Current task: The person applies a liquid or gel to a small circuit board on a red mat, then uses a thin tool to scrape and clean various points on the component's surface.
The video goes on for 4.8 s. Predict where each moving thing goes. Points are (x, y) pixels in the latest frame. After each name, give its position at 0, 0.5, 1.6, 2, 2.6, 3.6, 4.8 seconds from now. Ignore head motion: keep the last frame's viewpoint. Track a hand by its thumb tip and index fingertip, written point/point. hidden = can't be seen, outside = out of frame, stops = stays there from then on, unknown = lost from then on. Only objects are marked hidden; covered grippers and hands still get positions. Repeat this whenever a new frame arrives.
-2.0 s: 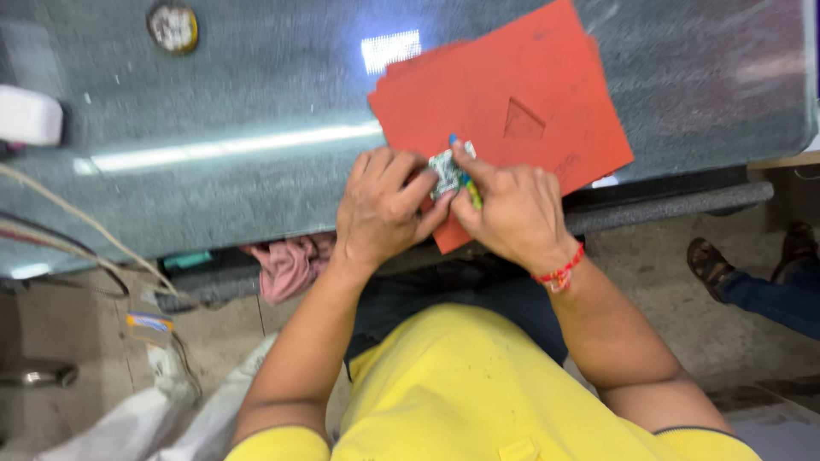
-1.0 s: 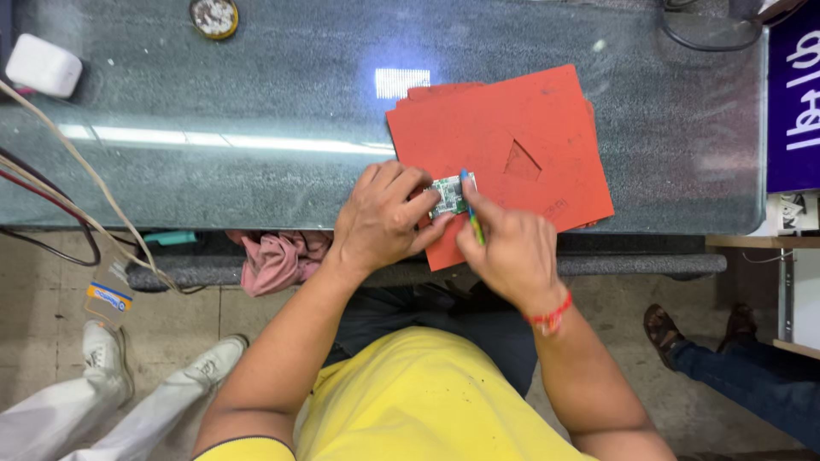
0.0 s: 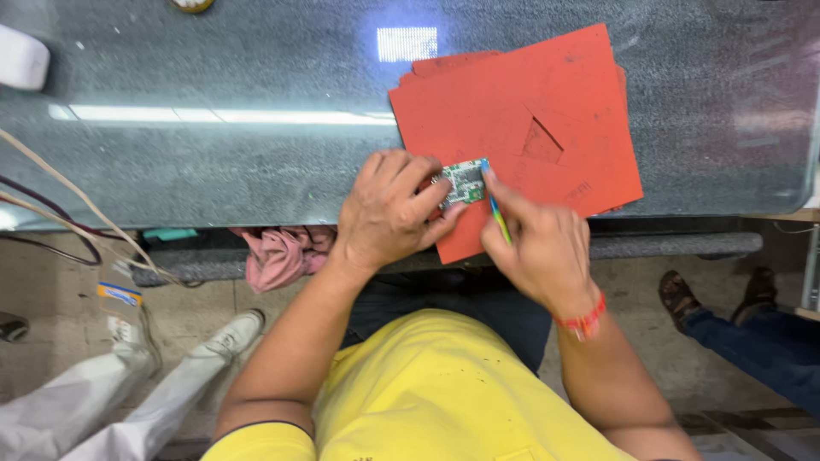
small blue and yellow-green brush: (496, 209) (496, 226) (490, 222) (492, 223) (498, 232) hidden (492, 176)
left hand: (461, 206)/(442, 190) (460, 206)/(445, 184) (464, 202)/(455, 178) (458, 199)/(447, 176) (455, 202)/(444, 180) (451, 199)/(438, 180) (446, 226)/(441, 177)
right hand: (492, 218)/(488, 173) (486, 236)/(486, 192) (484, 228)/(480, 183) (479, 226)/(477, 182) (489, 234)/(489, 186) (498, 234)/(490, 193) (517, 182)/(495, 174)

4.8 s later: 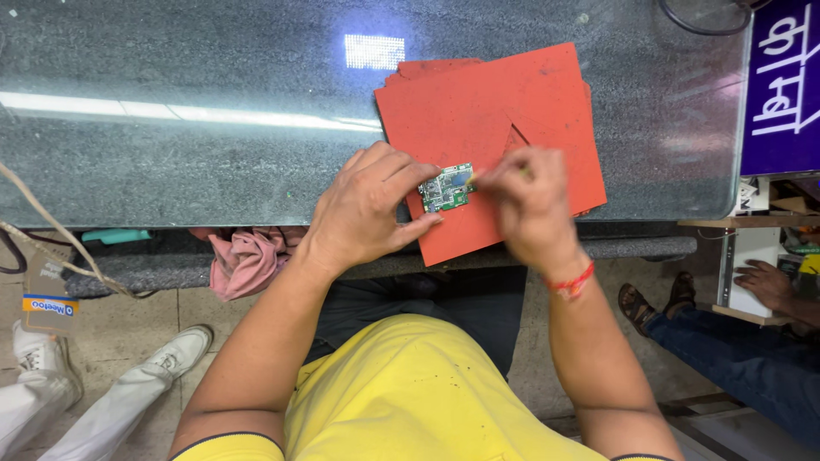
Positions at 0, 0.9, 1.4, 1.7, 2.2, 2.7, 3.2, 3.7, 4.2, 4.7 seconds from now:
small green circuit board: (446, 188) (450, 179) (454, 182) (453, 182) (452, 184) (454, 172) (454, 164) (467, 157) (476, 144) (474, 149)
small blue and yellow-green brush: (477, 177) (476, 161) (481, 153) (476, 158) (452, 167) (458, 168) (487, 153) (500, 154) (485, 158) (474, 162)
left hand: (434, 223)/(433, 174) (441, 207)/(429, 162) (443, 205)/(427, 168) (445, 207)/(428, 169) (442, 207)/(431, 164) (450, 195)/(434, 147) (442, 190)/(436, 145) (440, 169)/(475, 124) (452, 165)/(463, 133) (454, 164)/(463, 132)
right hand: (500, 183)/(480, 174) (493, 177)/(478, 166) (499, 165)/(487, 162) (488, 165)/(471, 160) (470, 169)/(457, 170) (483, 174)/(463, 168) (510, 153)/(502, 145) (522, 159)/(504, 157) (511, 156)/(496, 155) (499, 162)/(485, 166)

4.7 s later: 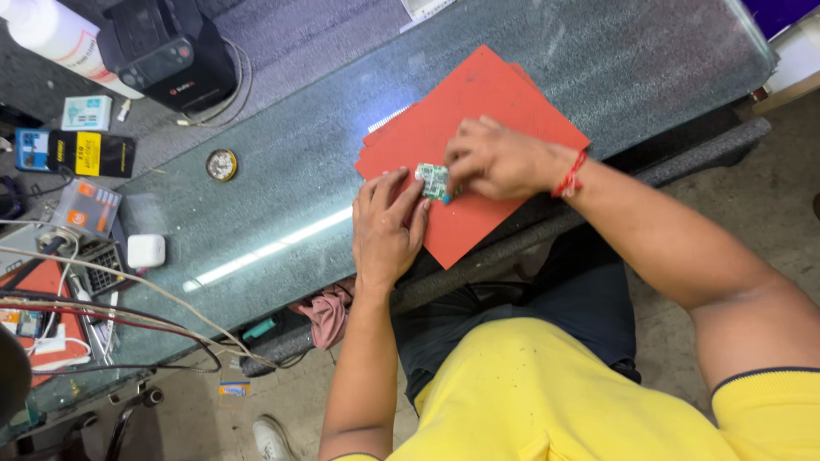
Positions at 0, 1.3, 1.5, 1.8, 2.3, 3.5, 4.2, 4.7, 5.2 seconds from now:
small green circuit board: (434, 182) (438, 180) (438, 181) (438, 181) (439, 195) (438, 198) (445, 202) stops
small blue and yellow-green brush: (450, 191) (460, 175) (461, 169) (449, 190) (460, 186) (454, 179) (451, 188) (465, 178) (459, 181)
left hand: (426, 200)/(419, 176) (426, 202)/(420, 179) (427, 204)/(420, 180) (435, 205)/(425, 165) (454, 218)/(412, 198) (444, 221)/(417, 196) (462, 247)/(444, 224) stops
right hand: (470, 181)/(459, 189) (480, 172)/(469, 178) (480, 170)/(467, 177) (468, 184)/(457, 187) (469, 193)/(456, 189) (469, 188)/(447, 184) (466, 199)/(453, 194) stops

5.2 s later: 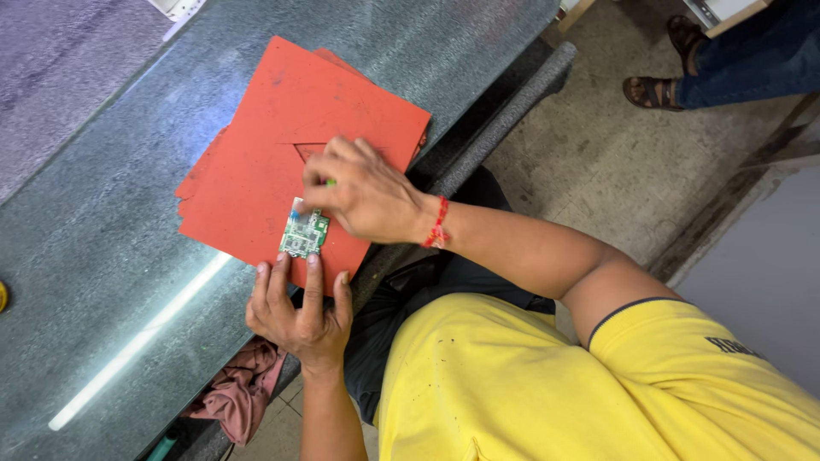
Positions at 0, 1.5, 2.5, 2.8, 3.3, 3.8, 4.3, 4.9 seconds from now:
small green circuit board: (305, 230) (294, 231) (291, 237) (285, 238) (283, 240) (283, 240) (286, 238) (289, 236)
small blue and yellow-green brush: (307, 204) (306, 225) (305, 214) (302, 218) (297, 206) (297, 221) (304, 216) (286, 200)
left hand: (342, 271)/(313, 258) (336, 269)/(305, 256) (330, 274)/(301, 259) (328, 275)/(297, 260) (323, 277)/(294, 264) (326, 275)/(296, 260) stops
right hand: (328, 219)/(310, 231) (320, 205)/(301, 220) (317, 206)/(304, 212) (317, 211)/(298, 217) (306, 193)/(302, 203) (300, 199)/(299, 216) (311, 199)/(313, 212) (296, 193)/(295, 205)

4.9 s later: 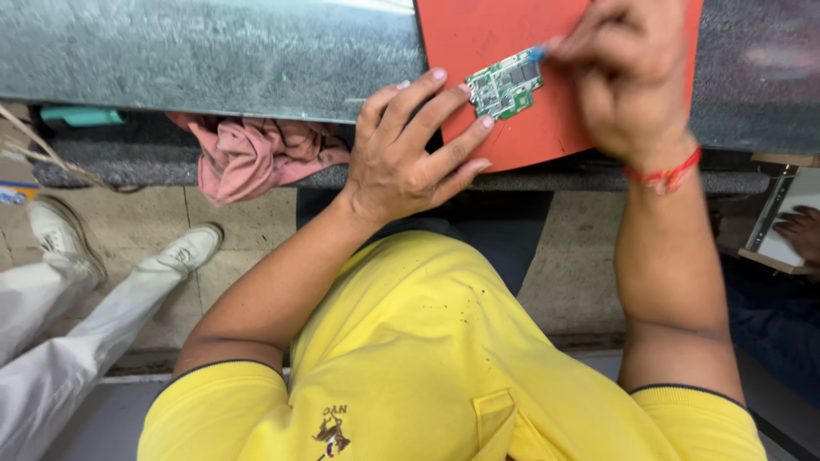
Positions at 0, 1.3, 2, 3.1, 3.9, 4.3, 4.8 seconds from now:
small green circuit board: (505, 86) (511, 83) (507, 85) (522, 94) (508, 94) (526, 88) (535, 87)
small blue and yellow-green brush: (547, 50) (529, 97) (530, 89) (536, 73) (511, 92) (534, 96) (552, 115)
left hand: (477, 158)/(485, 120) (481, 158)/(482, 120) (475, 156)/(485, 117) (513, 131)/(506, 61) (497, 134)/(500, 66) (500, 130)/(503, 66) (505, 127)/(510, 63)
right hand: (563, 55)/(551, 66) (566, 108)/(541, 89) (551, 88)/(522, 75) (561, 86)/(543, 74) (530, 103)/(511, 95) (566, 97)/(542, 93) (583, 118)/(555, 116)

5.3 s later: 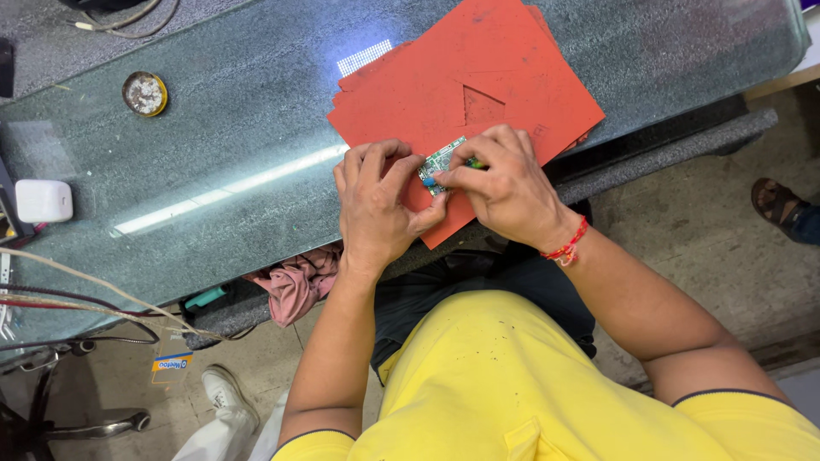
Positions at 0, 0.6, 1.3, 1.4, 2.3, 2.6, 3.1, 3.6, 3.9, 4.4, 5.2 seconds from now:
small green circuit board: (443, 165) (446, 166) (442, 166) (444, 169) (437, 168) (443, 169) (446, 171) (443, 176) (422, 178) (427, 179) (455, 164)
small blue and yellow-green brush: (448, 173) (469, 151) (447, 173) (462, 148) (445, 174) (466, 169) (471, 136) (470, 140) (452, 131) (462, 114) (481, 150)
left hand: (440, 198)/(421, 163) (440, 195)/(418, 159) (446, 218)/(435, 197) (445, 218)/(432, 195) (443, 219)/(434, 196) (446, 221)/(435, 196) (447, 223)/(437, 199) (443, 228)/(433, 206) (435, 224)/(419, 207) (440, 228)/(424, 204) (461, 212)/(448, 191)
right hand: (474, 172)/(452, 175) (492, 162)/(468, 159) (476, 174)/(448, 173) (483, 160)/(457, 157) (471, 165)/(448, 169) (491, 162)/(471, 165) (496, 134)/(481, 146) (499, 135)/(481, 145) (468, 124)/(457, 134) (484, 123)/(469, 124) (486, 161)/(470, 160)

